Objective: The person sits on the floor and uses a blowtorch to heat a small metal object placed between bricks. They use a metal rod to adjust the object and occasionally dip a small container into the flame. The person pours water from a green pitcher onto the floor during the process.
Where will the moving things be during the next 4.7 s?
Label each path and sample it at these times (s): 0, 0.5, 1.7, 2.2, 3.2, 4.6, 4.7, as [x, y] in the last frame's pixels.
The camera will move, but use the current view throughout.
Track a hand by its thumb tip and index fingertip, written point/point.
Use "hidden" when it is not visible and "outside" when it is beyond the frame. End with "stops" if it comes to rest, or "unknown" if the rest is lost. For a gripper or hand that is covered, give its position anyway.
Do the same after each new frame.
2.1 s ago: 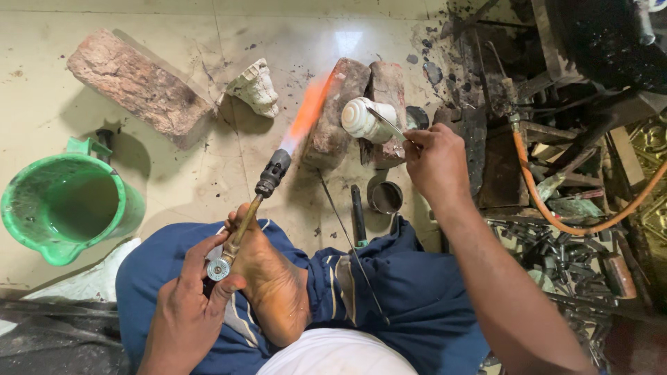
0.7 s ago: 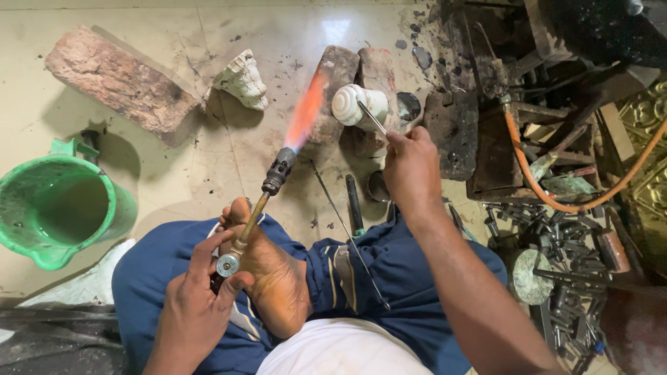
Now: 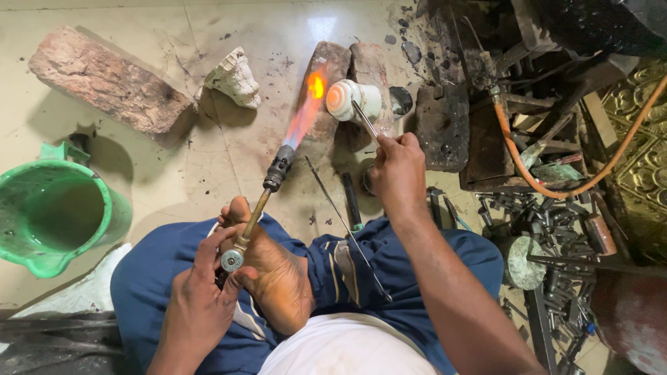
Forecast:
brass blowtorch with brown handle: [235, 255] [237, 254] [243, 256] [244, 255] [242, 256] [246, 259] [247, 259]
long metal tweezers: [370, 125] [368, 126] [366, 132] [366, 132] [366, 135] [384, 140] [392, 139]
left hand: [254, 266]/[230, 228] [257, 265]/[233, 228] [262, 266]/[238, 228] [263, 265]/[240, 227] [260, 267]/[238, 230] [265, 272]/[241, 233] [267, 272]/[244, 233]
right hand: [382, 159]/[380, 136] [378, 162]/[375, 138] [374, 161]/[373, 141] [374, 162]/[373, 143] [374, 163]/[371, 146] [391, 166]/[393, 154] [398, 166]/[400, 158]

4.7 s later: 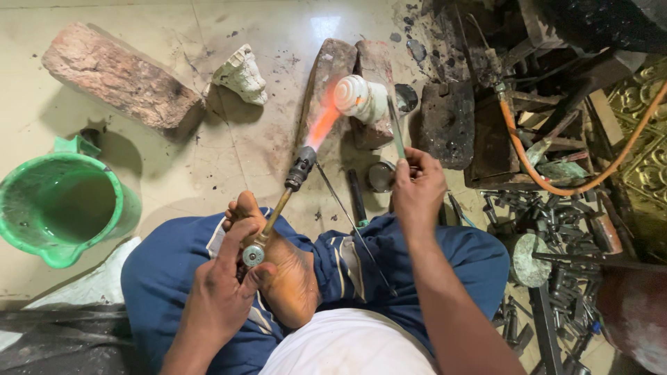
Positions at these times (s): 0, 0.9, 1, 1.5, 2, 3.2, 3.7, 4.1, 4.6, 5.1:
brass blowtorch with brown handle: [255, 250] [298, 212] [296, 212] [292, 212] [292, 213] [290, 209] [284, 207] [283, 208] [309, 202] [309, 164]
long metal tweezers: [397, 133] [373, 134] [374, 134] [368, 132] [367, 132] [381, 113] [383, 108] [376, 108] [368, 200] [371, 204]
left hand: [275, 263]/[252, 225] [314, 225]/[299, 193] [312, 226]/[298, 193] [314, 228]/[291, 193] [315, 230]/[292, 191] [313, 223]/[285, 189] [307, 223]/[281, 186] [306, 222]/[280, 186] [327, 216]/[304, 186] [330, 177]/[309, 147]
right hand: [403, 160]/[405, 152] [381, 158]/[385, 142] [381, 158]/[385, 143] [376, 159]/[380, 145] [373, 162]/[377, 144] [390, 134]/[394, 120] [395, 131]/[397, 118] [387, 126]/[390, 115] [375, 215]/[372, 193] [278, 261]/[274, 208]

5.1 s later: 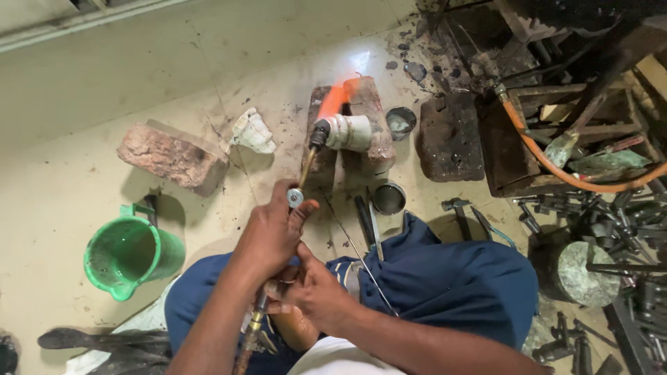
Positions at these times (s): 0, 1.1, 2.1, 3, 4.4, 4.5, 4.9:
brass blowtorch with brown handle: [295, 199] [294, 171] [279, 156] [277, 153] [260, 156] stops
thin metal rod with looped end: [360, 257] [360, 257] [360, 257] [360, 257] [388, 244] [443, 235] [456, 137]
left hand: [310, 208]/[293, 185] [283, 337]/[269, 312] [214, 234]/[202, 217] [190, 223]/[190, 210] [163, 234]/[178, 217] [162, 233]/[178, 217] [169, 233]/[182, 218]
right hand: [272, 289]/[275, 241] [244, 240]/[250, 224] [224, 220]/[229, 206] [268, 148]/[282, 118] [414, 244]/[403, 242] [456, 247]/[444, 233] [506, 151]/[498, 147]

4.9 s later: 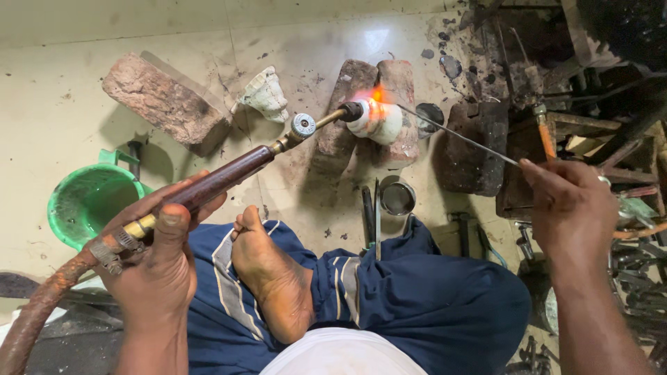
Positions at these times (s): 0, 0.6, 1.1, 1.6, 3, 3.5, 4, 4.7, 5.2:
brass blowtorch with brown handle: [295, 134] [297, 136] [299, 137] [297, 136] [296, 109] [309, 123] stops
thin metal rod with looped end: [500, 156] [502, 134] [502, 134] [508, 137] [519, 132] [512, 139] [506, 139] stops
left hand: [175, 210]/[187, 190] [176, 214]/[188, 191] [177, 215]/[187, 194] [175, 214]/[185, 192] [184, 158]/[191, 151] [193, 178]/[205, 162] [191, 179]/[202, 163] [192, 182]/[201, 163] [187, 184]/[199, 165]
right hand: [540, 180]/[533, 174] [528, 149]/[511, 144] [525, 149]/[511, 146] [532, 149]/[520, 146] [550, 147]/[536, 138] [540, 154]/[525, 145] [525, 149]/[514, 146] [520, 149]/[513, 150] [519, 150]/[511, 149]

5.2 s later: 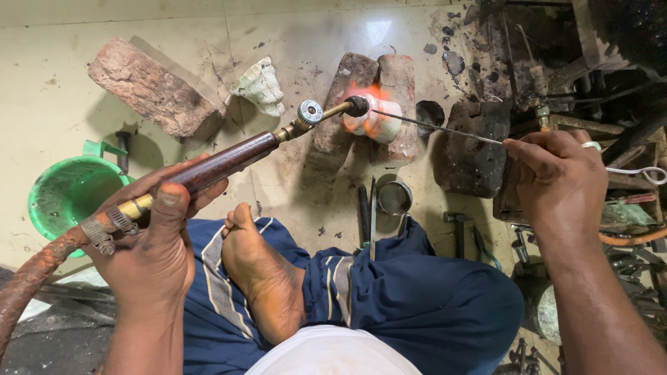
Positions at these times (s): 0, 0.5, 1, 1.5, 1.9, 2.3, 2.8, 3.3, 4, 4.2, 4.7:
thin metal rod with looped end: [505, 144] [508, 133] [505, 131] [506, 133] [501, 129] [503, 129] [508, 136] [507, 139] [507, 133] stops
left hand: [170, 186]/[185, 164] [167, 187]/[185, 165] [167, 186]/[183, 164] [168, 187]/[185, 166] [166, 189]/[183, 166] [165, 190]/[181, 166] [165, 195]/[184, 172] [168, 194]/[182, 169] [162, 198]/[184, 175] [161, 197]/[183, 175] unknown
right hand: [520, 152]/[513, 151] [527, 145]/[517, 143] [521, 141]/[510, 137] [527, 143]/[516, 143] [520, 141]/[506, 137] [520, 142]/[509, 137] [529, 145]/[517, 144] [523, 149]/[516, 147] [528, 146]/[516, 142] [526, 142]/[515, 140] [524, 139]/[515, 136]

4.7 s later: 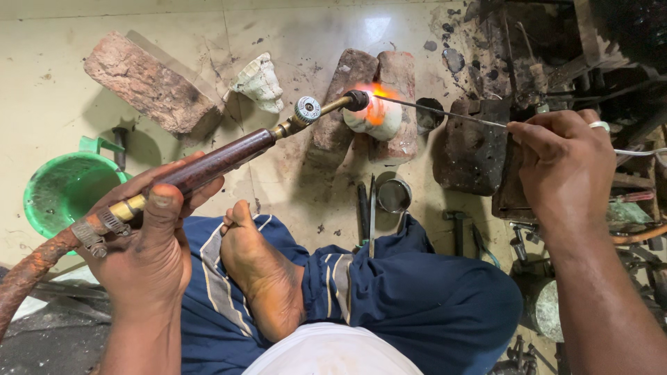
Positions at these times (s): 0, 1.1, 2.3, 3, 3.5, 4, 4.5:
thin metal rod with looped end: [508, 126] [506, 128] [503, 128] [506, 135] [505, 138] [505, 140] hidden
right hand: [526, 137]/[517, 134] [524, 139]/[516, 137] [522, 140]/[511, 130] [528, 145]/[518, 144] [522, 148]/[514, 148] [524, 150]/[514, 148] [521, 143]/[513, 132]

